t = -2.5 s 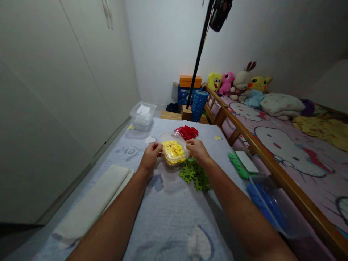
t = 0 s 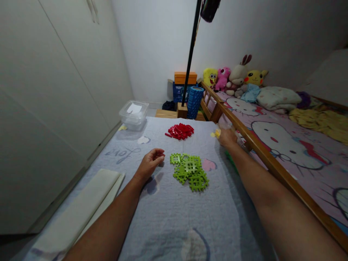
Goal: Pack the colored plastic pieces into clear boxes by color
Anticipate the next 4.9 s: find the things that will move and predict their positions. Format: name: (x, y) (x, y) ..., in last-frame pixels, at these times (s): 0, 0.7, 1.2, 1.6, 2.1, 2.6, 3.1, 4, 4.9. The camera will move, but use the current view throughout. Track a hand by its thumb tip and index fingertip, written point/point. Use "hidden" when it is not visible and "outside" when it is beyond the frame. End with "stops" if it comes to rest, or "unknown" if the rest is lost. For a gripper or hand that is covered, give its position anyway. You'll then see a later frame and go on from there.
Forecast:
clear hinged box with white label: (134, 112) (134, 112) (134, 112) (134, 112) (134, 112) (141, 116) (148, 120) (154, 168) (152, 167)
left hand: (165, 158)/(164, 153) (165, 159)/(164, 154) (166, 157)/(165, 155) (144, 124)/(142, 126) (133, 117)/(132, 120) unknown
right hand: (220, 135)/(221, 133) (214, 137)/(217, 134) (197, 157)/(196, 155) (198, 156)/(196, 157) (199, 156)/(197, 158) (199, 158)/(198, 158) stops

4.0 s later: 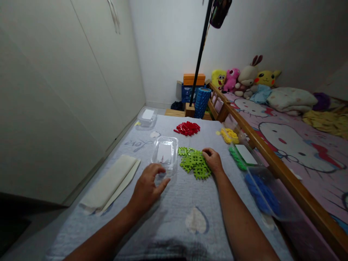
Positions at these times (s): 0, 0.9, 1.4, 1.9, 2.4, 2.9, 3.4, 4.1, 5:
clear hinged box with white label: (165, 154) (164, 153) (171, 153) (173, 153) (173, 153) (172, 154) (171, 154) stops
green lattice piece: hidden hidden hidden (204, 155) (205, 151) (179, 153) (174, 163) (173, 165) hidden
green lattice piece: hidden hidden hidden hidden hidden hidden hidden (197, 158) (173, 165)
left hand: (169, 178)/(166, 174) (149, 150)/(146, 149) (146, 155)/(142, 155) (157, 162)/(144, 150) (165, 169)/(161, 155) (167, 169)/(172, 168) (168, 171)/(167, 166) (163, 159)/(161, 155) (161, 161)/(160, 157)
right hand: (203, 153)/(202, 152) (203, 153)/(202, 153) (203, 153)/(202, 153) (202, 155)/(201, 153) (210, 150)/(210, 150) (181, 154)/(179, 155) (173, 162)/(172, 163) (198, 157)/(199, 157) (179, 162)/(178, 162)

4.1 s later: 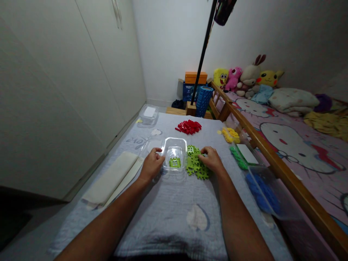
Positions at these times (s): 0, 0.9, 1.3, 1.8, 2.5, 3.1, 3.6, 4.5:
green lattice piece: (198, 156) (174, 162) (174, 162) (174, 162) hidden hidden hidden hidden
green lattice piece: hidden hidden hidden (189, 159) (174, 162) stops
green square lattice piece: hidden hidden hidden (190, 149) (190, 149) (190, 150) (190, 150) (184, 142)
right hand: (200, 156)/(201, 155) (181, 160)/(180, 160) (190, 153)/(186, 151) (193, 161)/(192, 159) (178, 160)/(178, 162) (172, 161)/(172, 161) (195, 148)/(193, 144) (189, 141)/(189, 140)

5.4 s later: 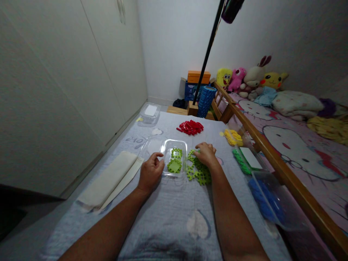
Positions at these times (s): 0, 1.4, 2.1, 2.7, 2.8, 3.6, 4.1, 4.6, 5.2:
green lattice piece: (193, 155) (198, 151) (177, 152) stops
green lattice piece: hidden hidden hidden (195, 158) (195, 157) (197, 149) (176, 160) (175, 164) (175, 164)
right hand: (195, 152)/(195, 149) (201, 149)/(199, 147) (181, 150)/(178, 146) (196, 147)/(195, 146) (195, 155)/(196, 152) (198, 147)/(197, 145) (176, 155)/(176, 151) (203, 158)/(202, 156) (204, 157)/(203, 155)

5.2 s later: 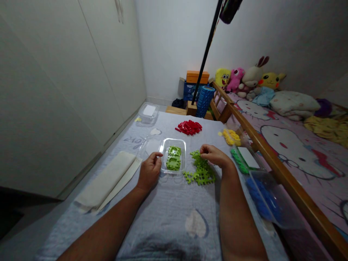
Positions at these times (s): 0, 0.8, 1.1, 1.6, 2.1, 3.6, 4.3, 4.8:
green lattice piece: (199, 157) (176, 151) (174, 152) (174, 152) (174, 152) (174, 152) (174, 152) hidden
green lattice piece: hidden hidden hidden (198, 159) (196, 160) (171, 165) stops
green lattice piece: hidden hidden hidden hidden hidden hidden (196, 154) (175, 150)
right hand: (202, 157)/(201, 155) (182, 146)/(179, 146) (184, 148)/(178, 143) (200, 155)/(199, 154) (197, 161)/(197, 157) (187, 150)/(183, 150) (201, 156)/(200, 153) (180, 150)/(178, 147)

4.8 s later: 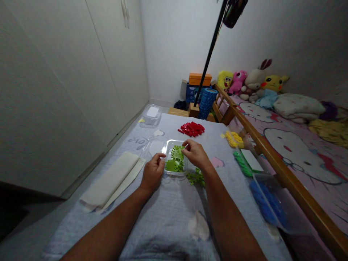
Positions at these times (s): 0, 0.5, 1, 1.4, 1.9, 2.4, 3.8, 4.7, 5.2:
green lattice piece: hidden hidden (204, 172) (204, 173) (205, 165) (181, 152) (176, 154) hidden hidden
green lattice piece: hidden hidden hidden hidden (202, 179) (202, 179) (184, 154) (179, 158) (178, 160)
right hand: (183, 151)/(181, 148) (175, 149)/(172, 147) (197, 154)/(194, 150) (209, 170)/(206, 171) (211, 160)/(211, 159) (186, 147)/(186, 146) (190, 154)/(189, 151) (182, 165)/(180, 163) (178, 162)/(176, 158)

